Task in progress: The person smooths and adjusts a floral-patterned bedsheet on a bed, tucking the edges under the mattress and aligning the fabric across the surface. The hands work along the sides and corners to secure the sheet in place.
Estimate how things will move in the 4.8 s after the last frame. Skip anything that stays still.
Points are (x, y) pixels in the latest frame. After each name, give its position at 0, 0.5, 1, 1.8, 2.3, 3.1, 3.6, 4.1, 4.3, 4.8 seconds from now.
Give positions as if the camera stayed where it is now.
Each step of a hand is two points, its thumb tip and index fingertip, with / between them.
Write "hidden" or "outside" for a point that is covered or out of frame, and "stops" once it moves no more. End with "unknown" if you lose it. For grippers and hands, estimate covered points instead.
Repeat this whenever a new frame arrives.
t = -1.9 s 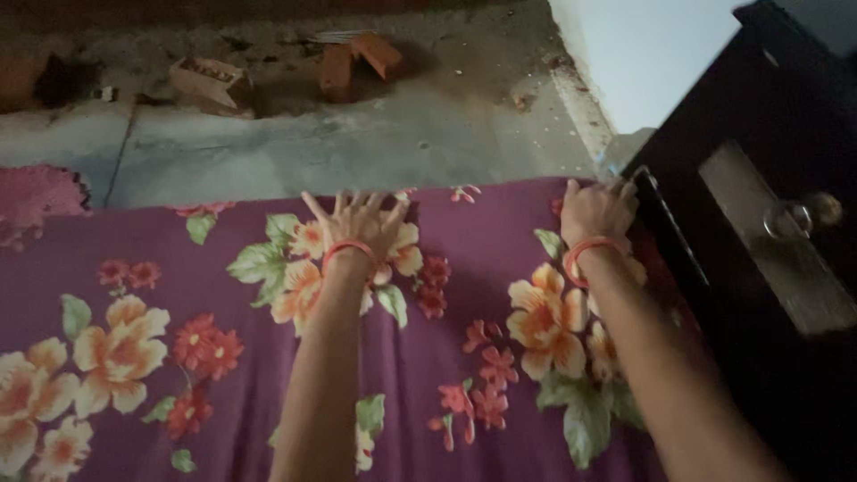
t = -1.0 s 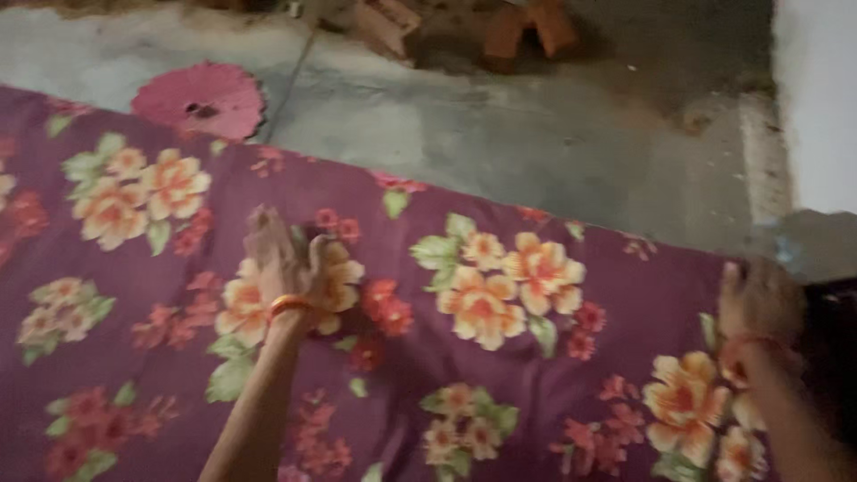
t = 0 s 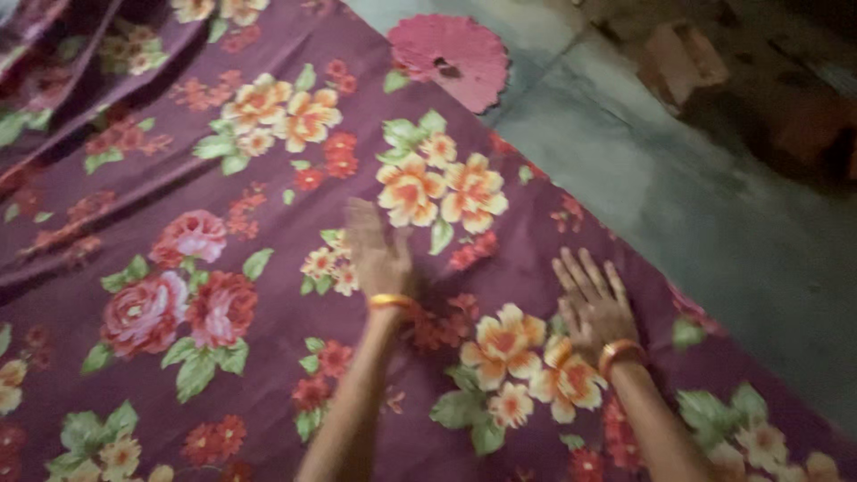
purple floral bedsheet: (295, 261) (230, 259) (177, 220) (122, 223) (135, 213) (146, 242) (180, 276) outside outside outside
left hand: (405, 232)/(364, 206) (321, 229)/(272, 204) (303, 242)/(258, 214) (304, 234)/(259, 199) (300, 227)/(259, 192) (260, 217)/(194, 224) (260, 229)/(199, 231) outside outside outside
right hand: (564, 300)/(557, 259) (513, 269)/(514, 225) (367, 192)/(354, 154) (323, 135)/(320, 89) (310, 136)/(303, 90) (306, 127)/(297, 86) (315, 132)/(304, 90) (327, 290)/(289, 272) outside outside

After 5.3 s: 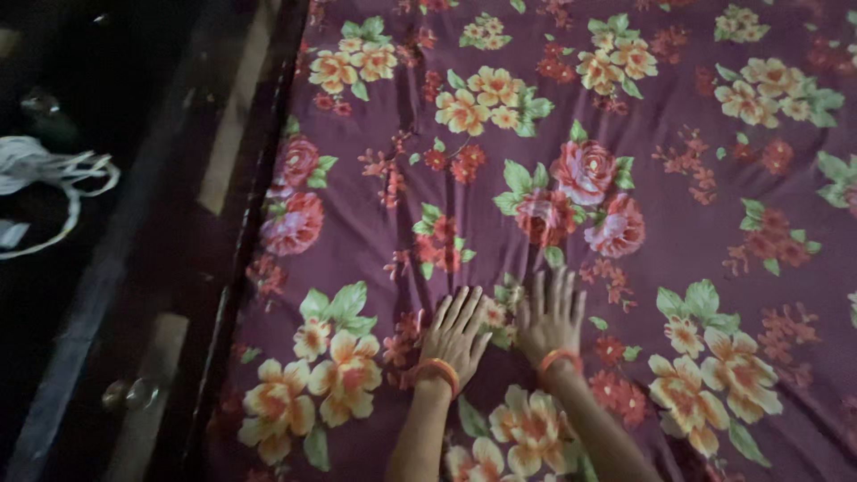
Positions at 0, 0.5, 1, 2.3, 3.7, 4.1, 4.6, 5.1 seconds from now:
purple floral bedsheet: (549, 241) (522, 303) (471, 280) (405, 364) outside outside outside outside
left hand: (487, 334)/(482, 296) (345, 417)/(333, 372) (309, 409)/(299, 366) outside/(178, 467) outside outside outside outside
right hand: (523, 306)/(541, 273) (428, 425)/(437, 381) (406, 400)/(417, 355) (340, 346)/(333, 327) outside outside outside outside

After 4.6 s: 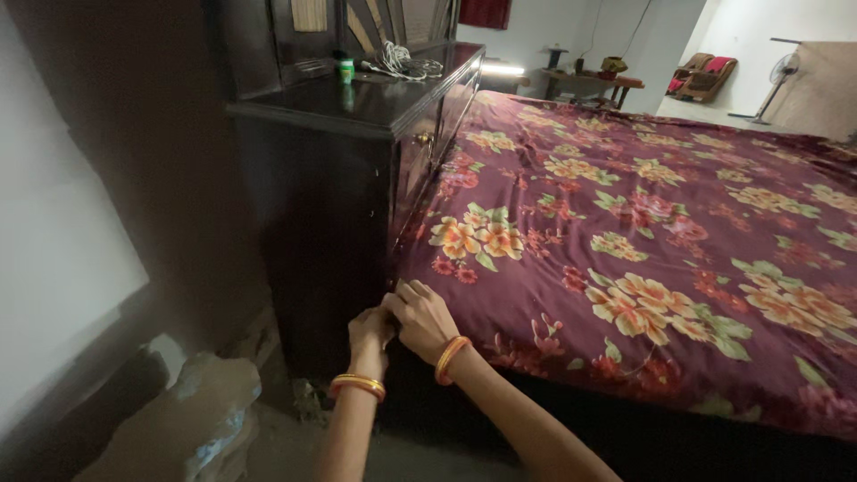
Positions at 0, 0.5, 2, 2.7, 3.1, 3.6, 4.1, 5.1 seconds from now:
purple floral bedsheet: (636, 248) (654, 241) (701, 232) (675, 226) (657, 232) (650, 217) (670, 231) (689, 226)
left hand: (388, 305)/(390, 312) (386, 314)/(389, 322) (544, 343)/(534, 340) (486, 246)/(471, 221) (488, 246)/(473, 222) (486, 255)/(477, 231) (417, 282)/(407, 288) (432, 338)/(461, 317)
right hand: (398, 316)/(389, 304) (395, 325)/(386, 310) (630, 364)/(636, 360) (660, 281)/(652, 264) (708, 306)/(714, 297) (510, 258)/(523, 235) (429, 280)/(429, 262) (533, 355)/(524, 322)

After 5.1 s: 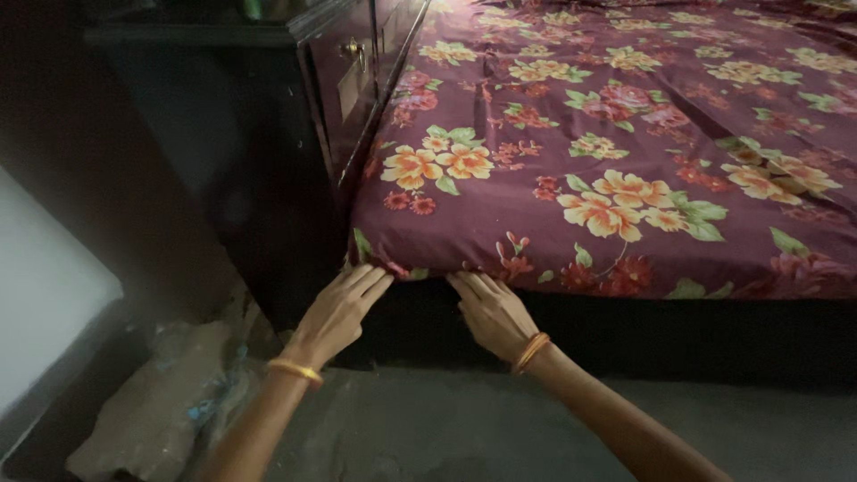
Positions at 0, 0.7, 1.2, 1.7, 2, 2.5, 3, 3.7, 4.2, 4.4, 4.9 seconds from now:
purple floral bedsheet: (616, 147) (607, 146) (618, 154) (620, 156) (628, 155) (653, 165) (640, 155) (626, 140) (634, 144) stops
left hand: (355, 302)/(385, 276) (362, 311)/(385, 266) (368, 305)/(364, 286) (381, 293)/(382, 268) (388, 301)/(392, 267) (454, 324)/(465, 305) (561, 319)/(588, 285) (648, 265)/(654, 209) (599, 306)/(635, 241) (597, 319)/(640, 231) (540, 182)/(531, 150)
right hand: (458, 307)/(446, 275) (440, 315)/(433, 286) (402, 323)/(389, 279) (429, 320)/(402, 274) (450, 317)/(427, 275) (527, 335)/(518, 294) (646, 314)/(647, 294) (607, 311)/(616, 303) (579, 198)/(578, 191) (710, 226)/(727, 211) (572, 189)/(569, 182)

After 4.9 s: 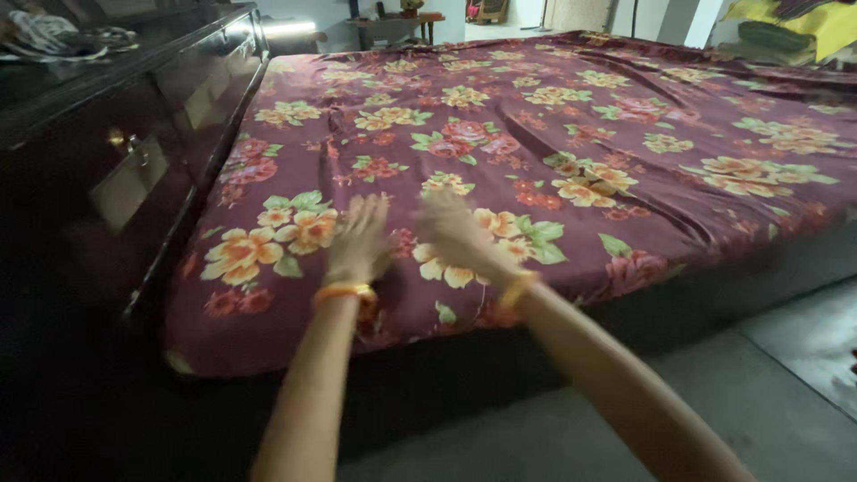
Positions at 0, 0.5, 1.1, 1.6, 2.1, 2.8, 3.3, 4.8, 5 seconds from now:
purple floral bedsheet: (475, 181) (462, 184) (441, 191) (459, 200) (443, 195) (458, 182) (443, 174) (389, 158) (383, 162)
left hand: (400, 234)/(384, 204) (359, 254)/(341, 230) (489, 317)/(513, 279) (483, 316)/(501, 279) (495, 358)/(505, 299) (493, 276)/(489, 235) (370, 226)/(357, 201) (347, 199)/(329, 174) (345, 201)/(331, 177)
right hand: (436, 230)/(431, 224) (557, 193)/(561, 183) (598, 282)/(611, 247) (626, 291)/(621, 249) (637, 301)/(629, 262) (603, 223)/(668, 217) (449, 226)/(445, 209) (376, 193)/(380, 187) (374, 196)/(363, 184)

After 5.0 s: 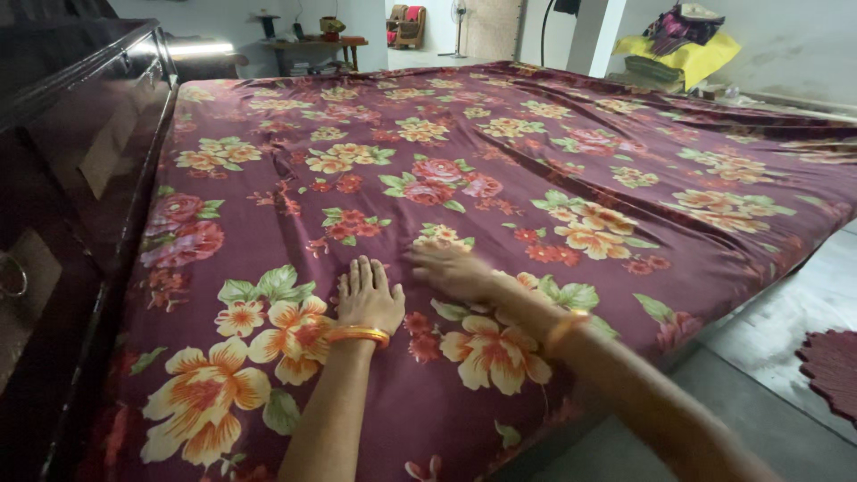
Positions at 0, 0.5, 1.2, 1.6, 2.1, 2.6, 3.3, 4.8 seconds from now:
purple floral bedsheet: (435, 234) (439, 238) (401, 243) (417, 243) (455, 235) (483, 214) (487, 196) (484, 210)
left hand: (396, 286)/(370, 257) (396, 287)/(359, 259) (279, 308)/(241, 286) (467, 272)/(435, 247) (544, 276)/(510, 260) (712, 295)/(690, 260) (583, 239)/(546, 220) (491, 245)/(486, 223)
right hand: (429, 275)/(410, 262) (522, 241)/(525, 226) (511, 231)/(504, 212) (499, 289)/(479, 275) (755, 244)/(771, 244) (794, 257)/(808, 268) (650, 251)/(636, 235) (578, 217)/(566, 198)

